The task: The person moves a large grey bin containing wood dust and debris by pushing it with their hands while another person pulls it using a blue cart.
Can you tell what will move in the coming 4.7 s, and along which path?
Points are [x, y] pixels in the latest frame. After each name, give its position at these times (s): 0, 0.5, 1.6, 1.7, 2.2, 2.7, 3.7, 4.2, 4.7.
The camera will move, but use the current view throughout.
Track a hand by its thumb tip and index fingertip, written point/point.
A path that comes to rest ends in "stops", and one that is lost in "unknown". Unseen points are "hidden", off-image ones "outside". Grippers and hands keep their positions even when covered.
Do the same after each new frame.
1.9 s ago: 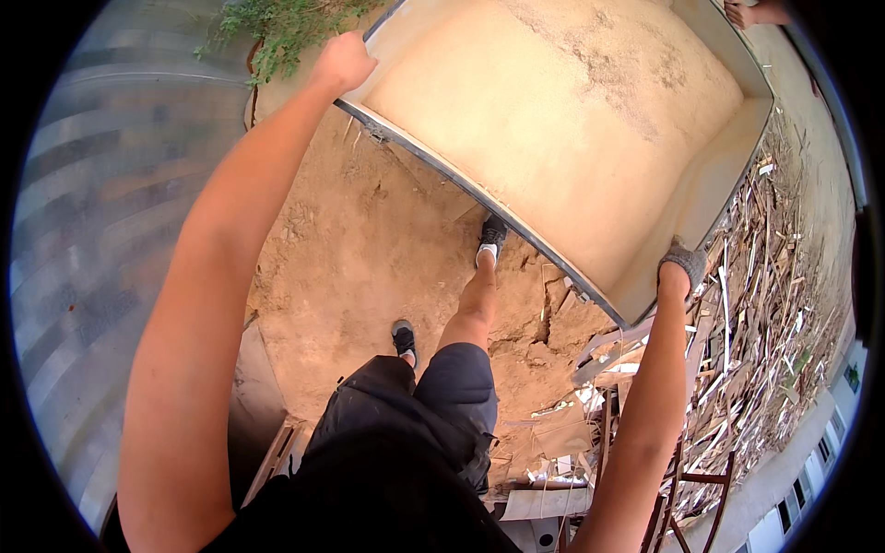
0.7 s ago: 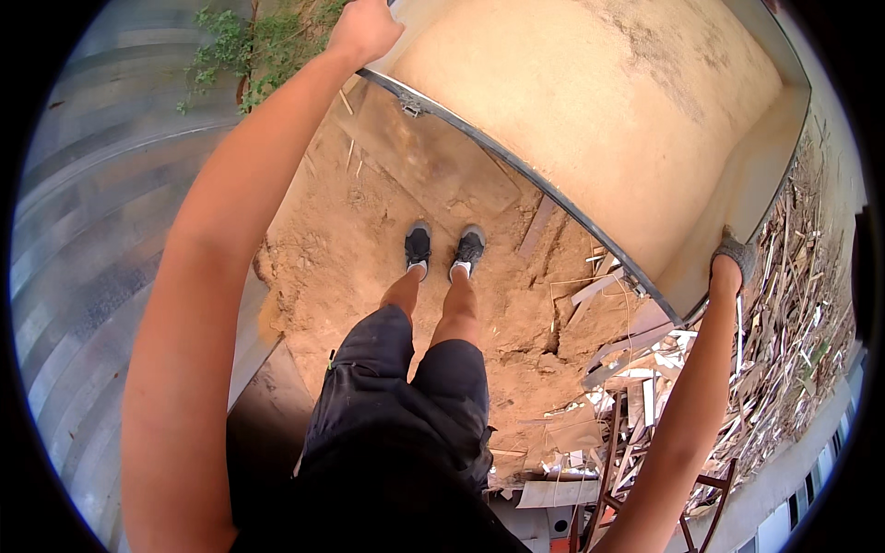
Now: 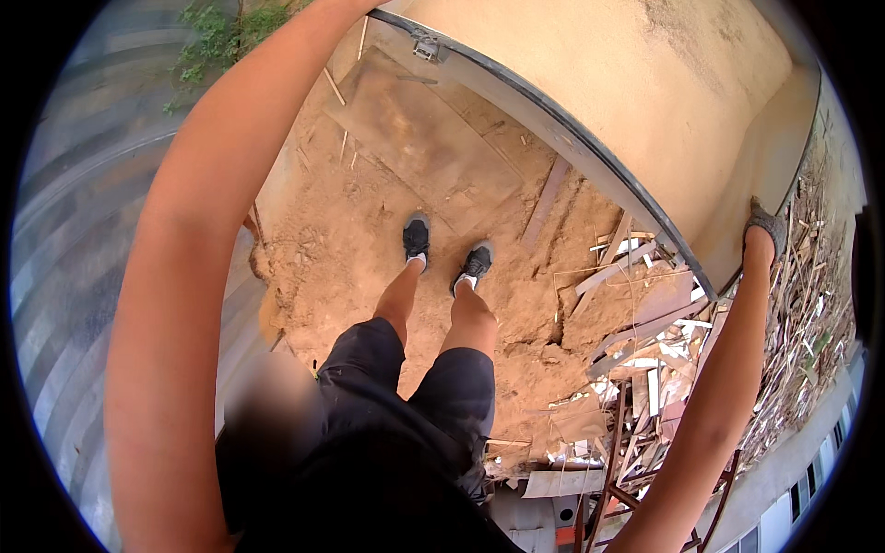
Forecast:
large grey bin of wood dust: [622, 76] [597, 52] [623, 10] [622, 16] [600, 48] [563, 107] [538, 169] [548, 159] [530, 199]
left hand: outside outside outside outside [386, 19]/[372, 3] [332, 165]/[317, 149] [330, 255]/[318, 243] [332, 253]/[320, 243] [333, 275]/[323, 267]
right hand: [750, 193]/[767, 215] [753, 165]/[769, 184] [742, 195]/[759, 191] [740, 198]/[759, 195] [718, 238]/[740, 231] [654, 320]/[680, 314] [583, 367]/[593, 368] [588, 361]/[599, 363] [574, 372]/[591, 374]

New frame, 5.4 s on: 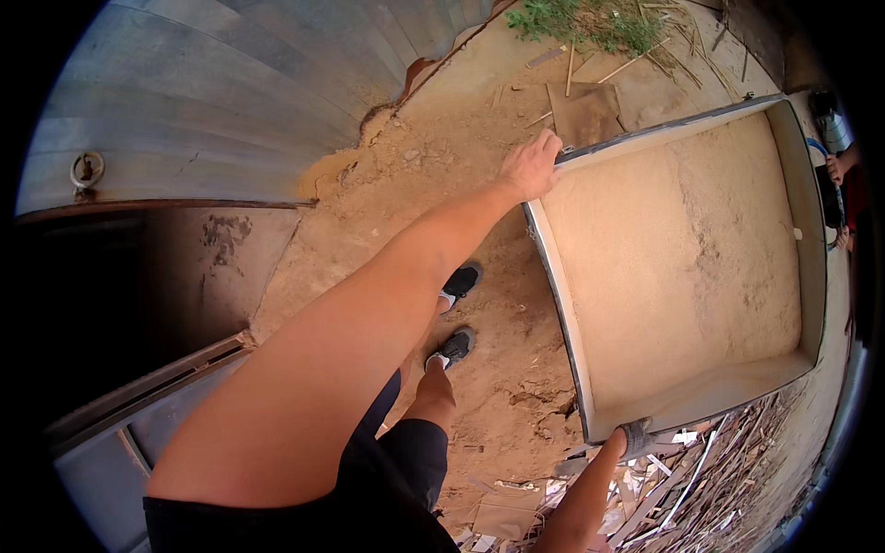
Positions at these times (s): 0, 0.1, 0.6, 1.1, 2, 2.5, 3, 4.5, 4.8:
large grey bin of wood dust: [678, 263] [703, 280] [740, 220] stops
left hand: [562, 171]/[558, 146] [551, 190]/[547, 155] [275, 412]/[266, 402] [317, 447]/[314, 432] [322, 452]/[320, 438] [331, 448]/[328, 446] [326, 433]/[328, 428] [340, 443]/[344, 429] [313, 440]/[305, 418]
right hand: [647, 416]/[655, 430] [652, 411]/[656, 424] [579, 362]/[604, 359] [483, 445]/[502, 424] [488, 477]/[498, 458] [520, 495]/[522, 481] [532, 484]/[533, 475] [552, 482]/[552, 478] [555, 487]/[553, 491]

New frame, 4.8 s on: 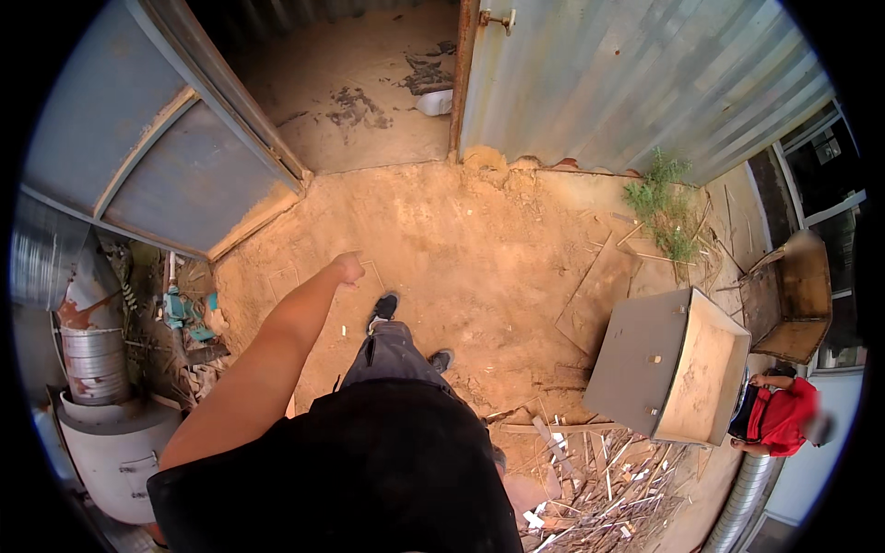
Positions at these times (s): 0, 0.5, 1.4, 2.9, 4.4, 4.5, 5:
left hand: [361, 278]/[364, 261] [346, 360]/[348, 363] [354, 321]/[355, 319] [369, 297]/[370, 296] [401, 305]/[404, 304] [383, 301]/[384, 300] [366, 302]/[364, 295]
right hand: [491, 445]/[488, 447] [505, 434]/[506, 433] [462, 454]/[464, 448] [479, 438]/[479, 431] [496, 439]/[494, 444] [492, 426]/[489, 431] [472, 425]/[474, 420]

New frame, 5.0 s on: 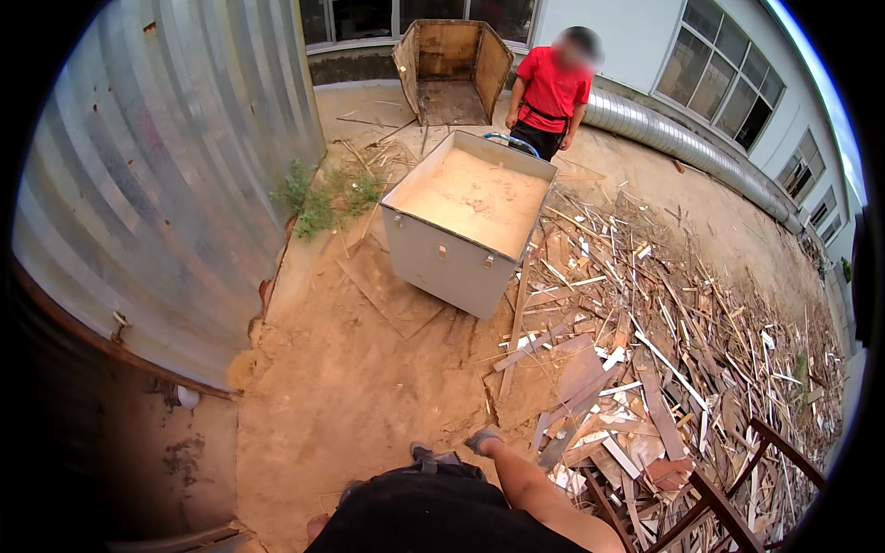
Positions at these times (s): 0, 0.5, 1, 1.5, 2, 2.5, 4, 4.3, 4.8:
large grey bin of wood dust: [465, 221] [465, 221] [465, 221] [465, 221] [465, 221] [465, 221] [472, 205] [474, 209] [475, 220]
left hand: [337, 525]/[331, 524] [326, 524]/[323, 523] [337, 518]/[331, 523] [336, 521]/[331, 520] [326, 518]/[326, 511] [303, 463]/[306, 462] [319, 157]/[318, 160] [406, 138]/[408, 140] [467, 156]/[473, 156]
right hand: [468, 449]/[466, 445] [463, 459]/[461, 456] [469, 452]/[468, 449] [468, 457]/[469, 455] [460, 446]/[463, 446] [451, 414]/[449, 409] [392, 214]/[398, 217] [386, 216]/[392, 219] [386, 205]/[389, 212]

